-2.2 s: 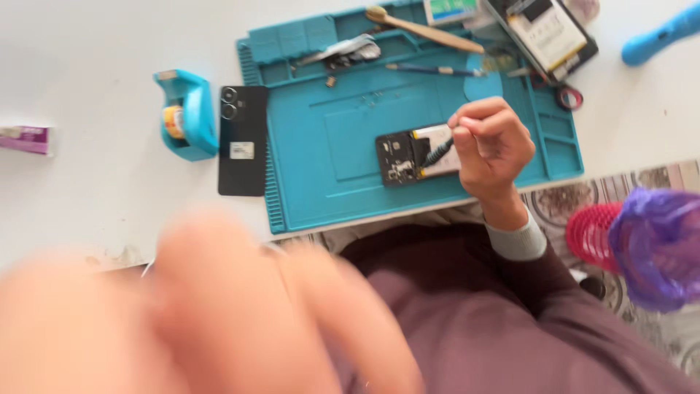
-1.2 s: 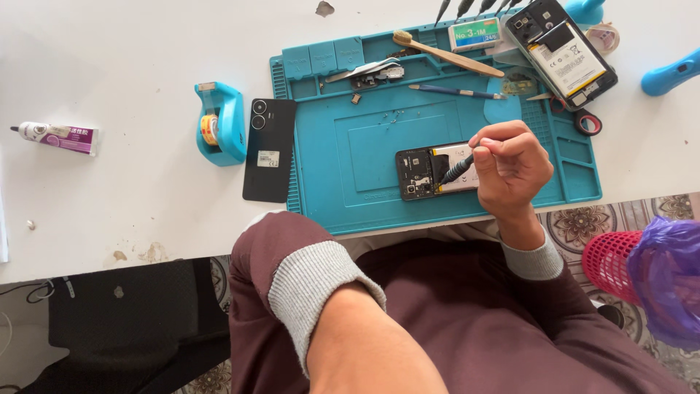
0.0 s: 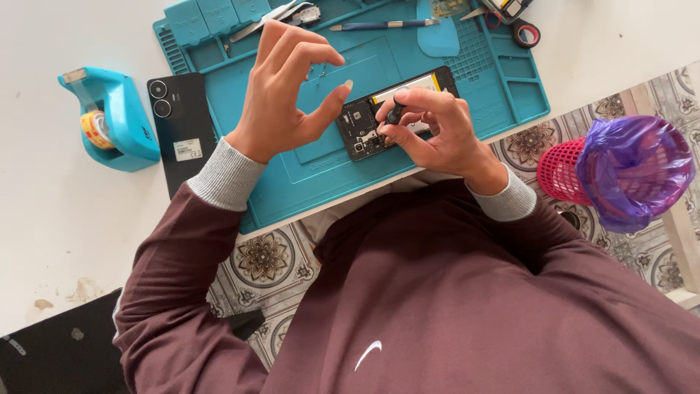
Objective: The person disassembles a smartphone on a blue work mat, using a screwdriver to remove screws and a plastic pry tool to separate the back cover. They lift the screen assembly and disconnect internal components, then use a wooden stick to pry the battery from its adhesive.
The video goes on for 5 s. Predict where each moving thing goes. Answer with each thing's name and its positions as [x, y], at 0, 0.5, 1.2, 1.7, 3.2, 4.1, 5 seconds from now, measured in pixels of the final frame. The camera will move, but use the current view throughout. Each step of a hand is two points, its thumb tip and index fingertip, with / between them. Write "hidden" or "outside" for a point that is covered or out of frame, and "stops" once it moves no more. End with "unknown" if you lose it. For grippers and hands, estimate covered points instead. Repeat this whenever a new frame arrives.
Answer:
grey precision screwdriver: [390, 118] [383, 140] [391, 139] [384, 139] [394, 133] [370, 69] [397, 132]
left hand: [348, 85]/[336, 63] [350, 87]/[340, 69] [358, 99]/[352, 87] [378, 153]/[352, 133] [367, 109]/[358, 132] [337, 85]/[327, 77] [335, 81]/[325, 75]
right hand: [385, 129]/[399, 92] [386, 148]/[389, 131] [392, 143]/[380, 136] [386, 141]/[397, 140] [366, 143]/[421, 117] [372, 55]/[415, 53] [400, 110]/[429, 104]

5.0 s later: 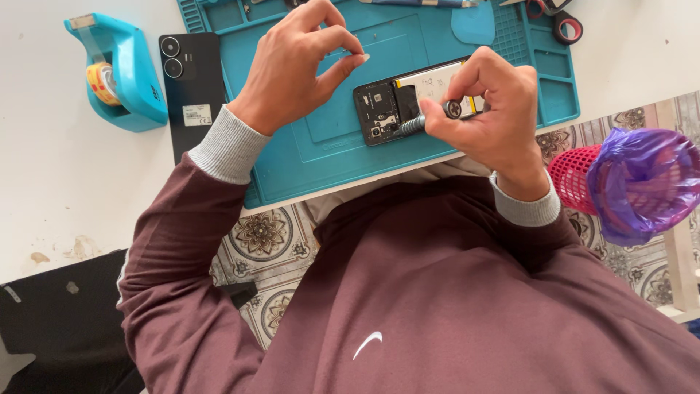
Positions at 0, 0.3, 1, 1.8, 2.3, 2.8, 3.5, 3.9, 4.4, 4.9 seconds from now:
left hand: [359, 60]/[349, 54] [369, 70]/[358, 61] [380, 162]/[409, 97] [375, 162]/[393, 117] [364, 151]/[380, 118] [357, 86]/[358, 73] [388, 144]/[392, 126] [386, 145]/[392, 129] [373, 132]/[379, 126] [384, 148]/[392, 119]
right hand: [428, 98]/[460, 94] [415, 105]/[447, 105] [390, 102]/[365, 59] [369, 147]/[339, 111] [374, 143]/[338, 116] [404, 24]/outside [392, 99]/[350, 71] [390, 103]/[350, 76] [388, 112]/[342, 90] [385, 129]/[336, 102]

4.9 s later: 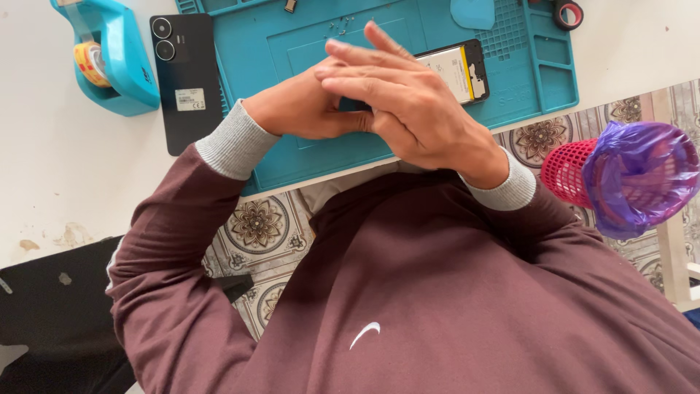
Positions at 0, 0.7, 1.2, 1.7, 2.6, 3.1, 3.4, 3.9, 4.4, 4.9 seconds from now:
grey precision screwdriver: hidden hidden hidden [413, 12] outside [372, 14] [361, 10] outside outside outside
left hand: [378, 129]/[386, 100] [374, 140]/[386, 94] [372, 118]/[378, 84] [359, 56]/[344, 27] [337, 22]/[332, 12] [312, 17]/[308, 11] [313, 18]/[310, 14] [328, 33]/[325, 7] [350, 52]/[336, 5] [351, 50]/[339, 10]
right hand: [377, 107]/[328, 78] [379, 103]/[334, 80] [384, 104]/[334, 77] outside outside outside outside outside outside outside

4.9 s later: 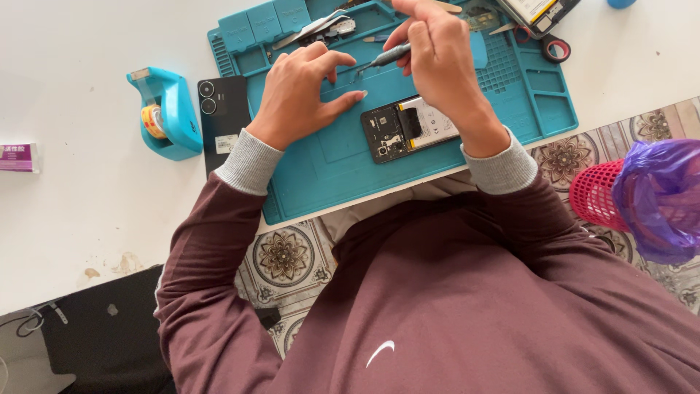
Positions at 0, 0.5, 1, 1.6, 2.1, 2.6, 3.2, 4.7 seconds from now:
grey precision screwdriver: [393, 55] [394, 54] [384, 63] [385, 64] [396, 54] [404, 78] [387, 136] [379, 142]
left hand: [362, 97]/[350, 66] [361, 96]/[350, 66] [360, 86]/[353, 74] [357, 83]/[352, 79] [356, 85]/[353, 75] [373, 107]/[370, 87] [379, 163]/[388, 139] [369, 164]/[383, 147]
right hand: [418, 20]/[391, 0] [420, 19]/[391, 5] [408, 28]/[379, 13] [408, 31]/[381, 16] [427, 17]/[395, 9] [423, 26]/[403, 60] [390, 139]/[401, 123] [354, 154]/[381, 147]

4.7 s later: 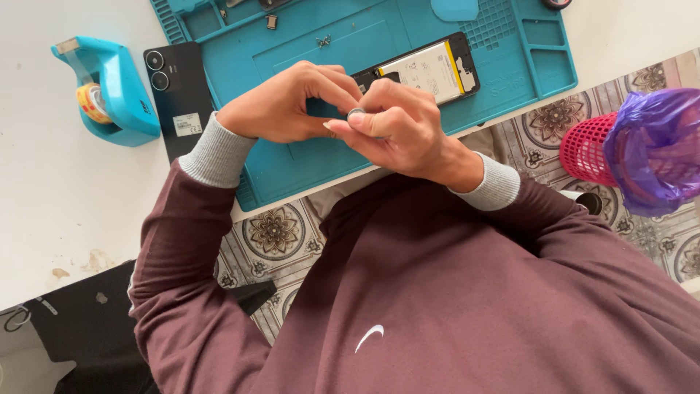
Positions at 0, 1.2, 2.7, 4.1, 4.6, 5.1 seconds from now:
grey precision screwdriver: [357, 114] hidden [371, 71] hidden outside [352, 1]
left hand: [348, 137]/[362, 117] [349, 148]/[337, 118] [304, 17]/[309, 36] [308, 26]/[300, 22] [298, 13]/[289, 18] [300, 18]/[290, 22]
right hand: [329, 129]/[358, 119] [345, 123]/[372, 122] [377, 55]/[395, 54] unknown

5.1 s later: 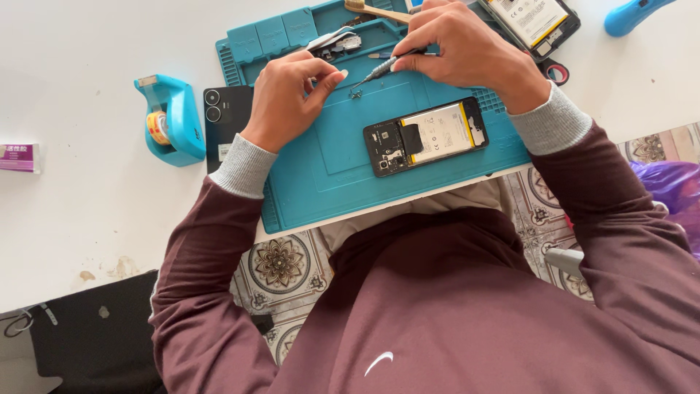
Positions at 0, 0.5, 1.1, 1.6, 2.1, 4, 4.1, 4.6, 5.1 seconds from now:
grey precision screwdriver: [386, 67] [390, 74] [393, 73] [393, 63] [387, 62] [452, 41] [470, 37] [495, 43] hidden
opened black smartphone with exposed battery: [424, 137] [424, 137] [424, 137] [424, 137] [424, 137] [424, 137] [424, 137] [424, 137] [437, 108]
left hand: [343, 77]/[334, 79] [345, 79]/[336, 81] [344, 78]/[335, 81] [345, 81]/[338, 78] [354, 96]/[343, 72] [360, 79]/[360, 68] [349, 68]/[348, 64] [324, 47]/[314, 72] [330, 37]/[331, 51]
right hand: [397, 69]/[397, 53] [404, 76]/[403, 59] [408, 72]/[406, 55] [407, 66]/[408, 47] [402, 66]/[403, 46] [477, 40]/[490, 38] [496, 41]/[510, 43] [461, 148]/[460, 91] [454, 136]/[432, 80]

